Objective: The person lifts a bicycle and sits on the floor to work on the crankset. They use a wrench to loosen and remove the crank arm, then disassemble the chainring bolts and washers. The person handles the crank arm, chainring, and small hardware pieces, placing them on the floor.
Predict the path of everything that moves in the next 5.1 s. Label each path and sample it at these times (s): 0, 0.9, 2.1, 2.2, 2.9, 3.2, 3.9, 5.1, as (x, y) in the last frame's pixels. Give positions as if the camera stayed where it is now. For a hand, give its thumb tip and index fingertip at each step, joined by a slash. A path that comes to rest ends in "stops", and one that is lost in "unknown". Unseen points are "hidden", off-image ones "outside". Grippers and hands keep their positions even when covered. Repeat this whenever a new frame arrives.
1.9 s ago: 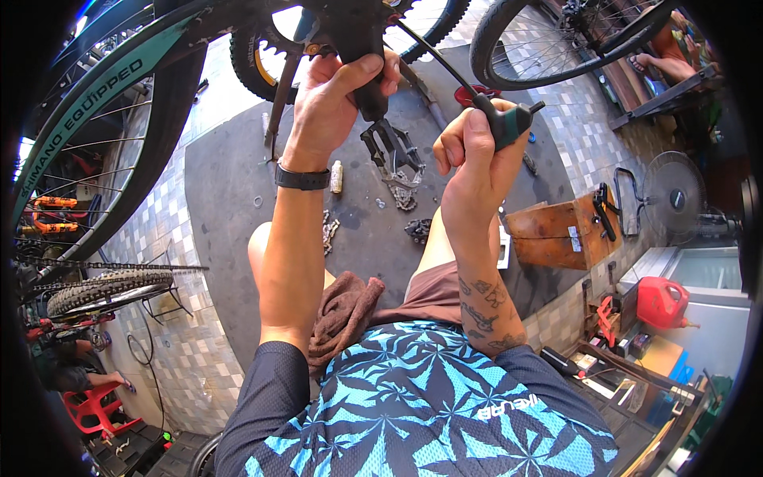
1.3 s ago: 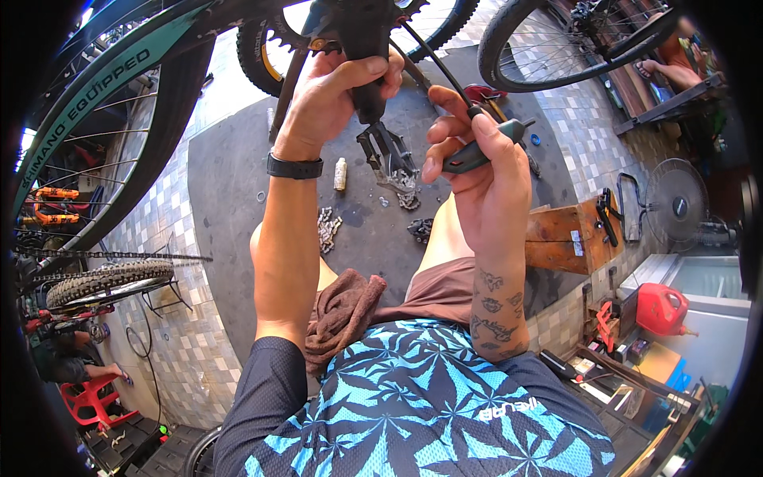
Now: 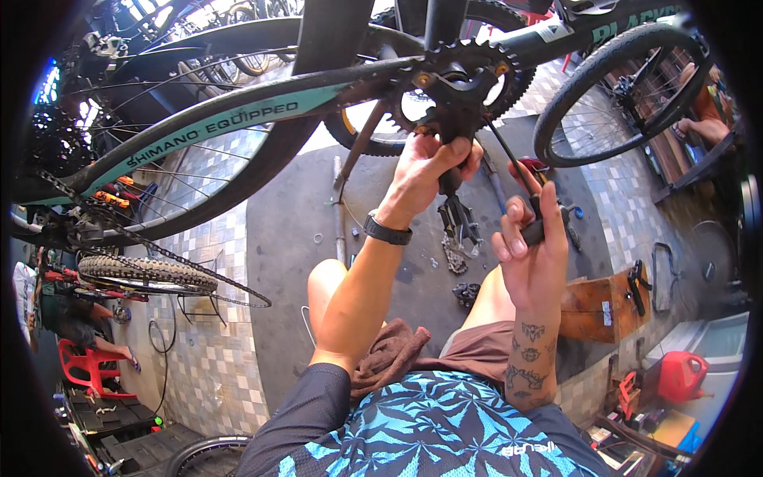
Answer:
T-handle hex wrench: (531, 194) (507, 203) (534, 192) (529, 192) (514, 189) (522, 182) (520, 179) (499, 191)
black crank arm with pedal: (453, 141) (442, 148) (373, 147) (363, 144) (357, 129) (377, 144) (369, 138) (349, 115)
black toothed chainring: (455, 86) (445, 93) (443, 83) (441, 82) (448, 79) (446, 84) (445, 89) (441, 77)
gold chainring bolt: (486, 119) (476, 121) (495, 120) (491, 121) (479, 122) (492, 112) (489, 114) (470, 116)
gold chainring bolt: (422, 80) (422, 80) (402, 88) (403, 83) (415, 72) (408, 88) (412, 83) (421, 65)
gold chainring bolt: (502, 68) hidden (482, 61) (485, 62) (489, 69) (478, 60) (482, 60) (491, 66)
left hand: (466, 141)/(470, 148) (456, 132)/(460, 150) (318, 171)/(342, 152) (324, 177)/(344, 154) (436, 117)/(446, 100) (455, 122)/(474, 103) (466, 123)/(479, 116) (444, 121)/(459, 118)
right hand: (559, 189)/(518, 163) (490, 195)/(498, 223) (566, 176)/(545, 221) (562, 177)/(542, 221) (543, 173)/(524, 217) (551, 168)/(529, 216) (545, 165)/(525, 211) (508, 163)/(477, 159)

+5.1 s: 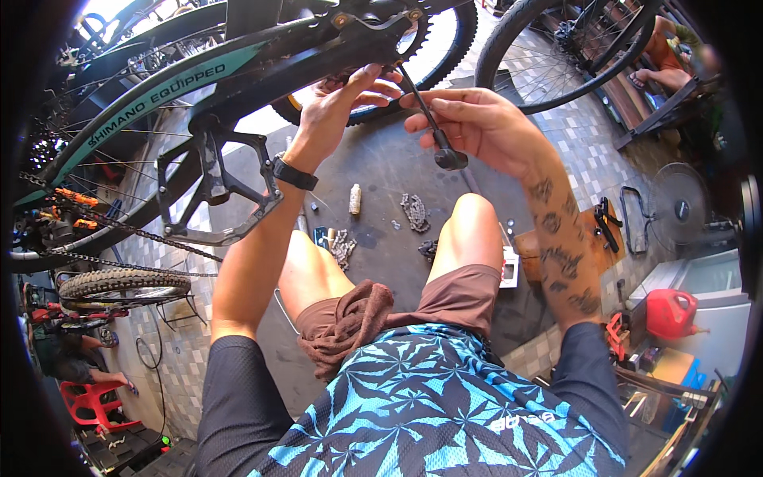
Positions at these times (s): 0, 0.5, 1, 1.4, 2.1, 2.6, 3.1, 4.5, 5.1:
T-handle hex wrench: (434, 125) (441, 133) (449, 129) (469, 118) (461, 135) (470, 139) (466, 135) (482, 116) (475, 115)
black crank arm with pedal: (280, 78) (280, 76) (273, 79) (258, 86) (262, 99) (279, 105) (297, 108) (312, 101) (320, 104)
black toothed chainring: (364, 30) (362, 39) (364, 51) hidden hidden hidden hidden (374, 46) (371, 50)
gold chainring bolt: (398, 62) (398, 62) (404, 62) (400, 63) hidden hidden hidden (420, 54) (416, 53)
left hand: (372, 69)/(388, 66) (387, 71)/(393, 60) (385, 70)/(393, 60) (386, 65)/(389, 58) (362, 60)/(397, 45) (370, 35)/(414, 33) (381, 32)/(415, 31) (391, 20)/(415, 19) (382, 22)/(404, 22)
right hand: (437, 95)/(409, 100) (415, 96)/(406, 101) (412, 82)/(402, 87) (408, 58)/(403, 69) (413, 47)/(412, 62) (430, 67)/(431, 81) (432, 66)/(434, 83) (428, 40)/(429, 61) (424, 43)/(426, 58)

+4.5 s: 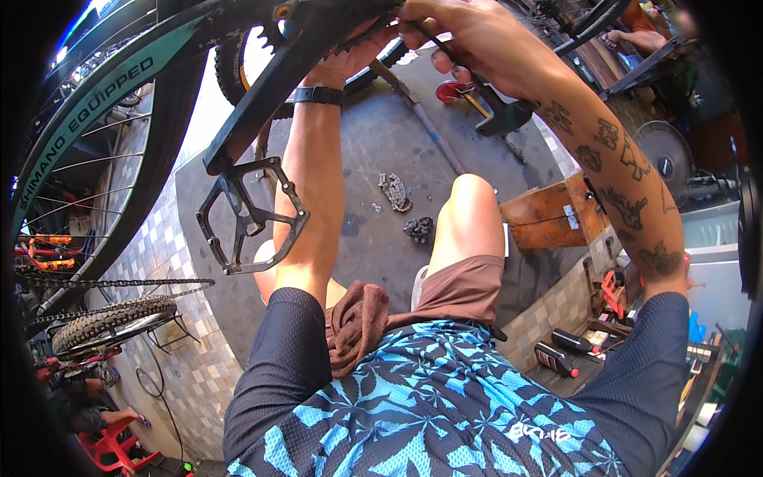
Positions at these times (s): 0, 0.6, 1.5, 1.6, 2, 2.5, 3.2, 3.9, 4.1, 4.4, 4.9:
T-handle hex wrench: (483, 88) (478, 88) hidden hidden hidden (488, 108) (479, 76) hidden hidden hidden hidden
black crank arm with pedal: (268, 89) (278, 91) (293, 97) (283, 89) (214, 98) (284, 95) (226, 111) hidden hidden hidden hidden
black toothed chainring: (340, 14) (336, 19) (286, 10) (282, 10) (266, 9) (312, 11) (294, 11) hidden hidden hidden hidden
gold chainring bolt: (401, 17) (402, 16) hidden hidden hidden hidden hidden hidden hidden hidden (357, 222)
left hand: outside outside (351, 2)/(374, 1) (362, 17)/(353, 9) outside (363, 37)/(360, 19) outside (355, 221)/(347, 219) (352, 215)/(343, 216) (372, 220)/(371, 224) (377, 237)/(382, 235)
right hand: outside/(411, 25) (409, 3)/(409, 21) (450, 50)/(439, 50) (451, 35)/(436, 30) (424, 25)/(414, 18) (449, 38)/(443, 25) (403, 19)/(418, 48) (498, 308)/(507, 307) (491, 323)/(501, 321) (499, 301)/(504, 301) (459, 259)/(454, 259)

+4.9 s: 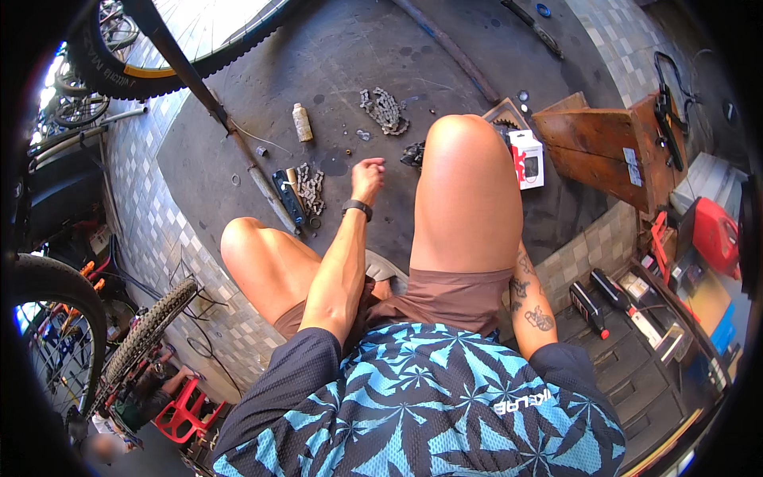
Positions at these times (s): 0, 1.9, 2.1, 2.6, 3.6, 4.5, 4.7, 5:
T-handle hex wrench: hidden (147, 178) (164, 145) (180, 171) (130, 199) (136, 148) (117, 242) (137, 116)
gold chainring bolt: hidden hidden hidden (58, 93) hidden hidden hidden (53, 109)
left hand: (376, 165)/(383, 161) (67, 133)/(68, 97) (66, 98)/(77, 58) (71, 99)/(72, 69) unknown
right hand: (476, 198)/(472, 195) (44, 134)/(83, 119) (72, 105)/(105, 95) (87, 130)/(116, 121) (41, 171)/(86, 135) (53, 159)/(99, 100) (29, 217)/(67, 160) unknown

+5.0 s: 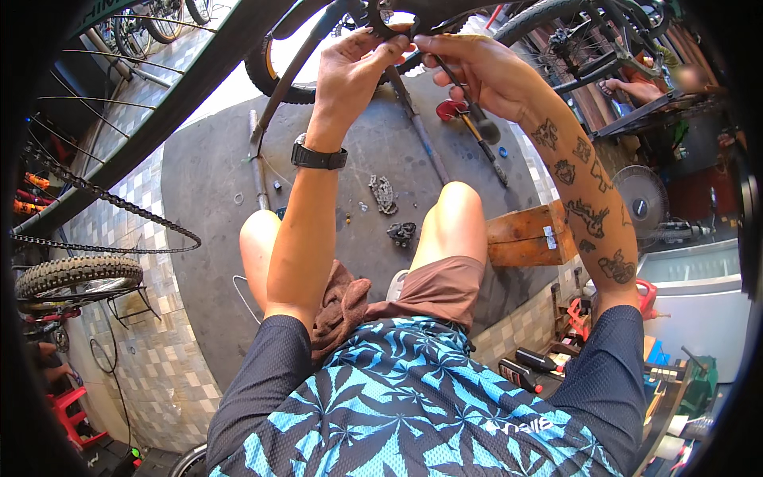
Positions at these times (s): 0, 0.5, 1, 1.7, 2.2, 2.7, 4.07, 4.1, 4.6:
T-handle hex wrench: (470, 103) (449, 118) (453, 62) (439, 88) (445, 95) hidden hidden hidden hidden
black toothed chainring: (405, 14) (399, 23) (391, 20) (382, 22) (381, 24) hidden hidden hidden hidden
gold chainring bolt: (415, 41) (420, 39) (426, 39) (409, 61) (417, 66) (381, 129) (360, 232) (359, 230) (359, 221)
left hand: (396, 44)/(404, 31) (382, 46)/(399, 33) (361, 9)/(395, 12) (371, 18)/(388, 19) (366, 14)/(384, 18) (371, 130)/(379, 127) (348, 212)/(347, 209) (346, 213)/(346, 210) (343, 220)/(340, 220)
right hand: (421, 42)/(419, 53) (420, 35)/(419, 42) (435, 52)/(439, 49) (414, 72)/(421, 66) (421, 77)/(428, 74) (384, 136)/(392, 134) (359, 232)/(364, 235) (359, 231)/(364, 234) (359, 224)/(363, 224)

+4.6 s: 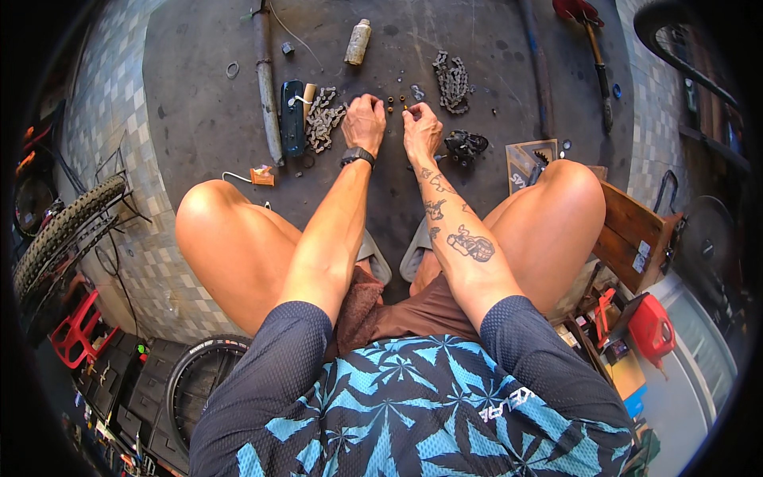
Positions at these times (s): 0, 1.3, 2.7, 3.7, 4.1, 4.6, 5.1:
gold chainring bolt: (405, 109) hidden hidden hidden hidden outside outside
left hand: (383, 103)/(379, 102) (391, 65)/(388, 76) unknown
right hand: (406, 113)/(411, 113) (419, 86)/(428, 87) unknown

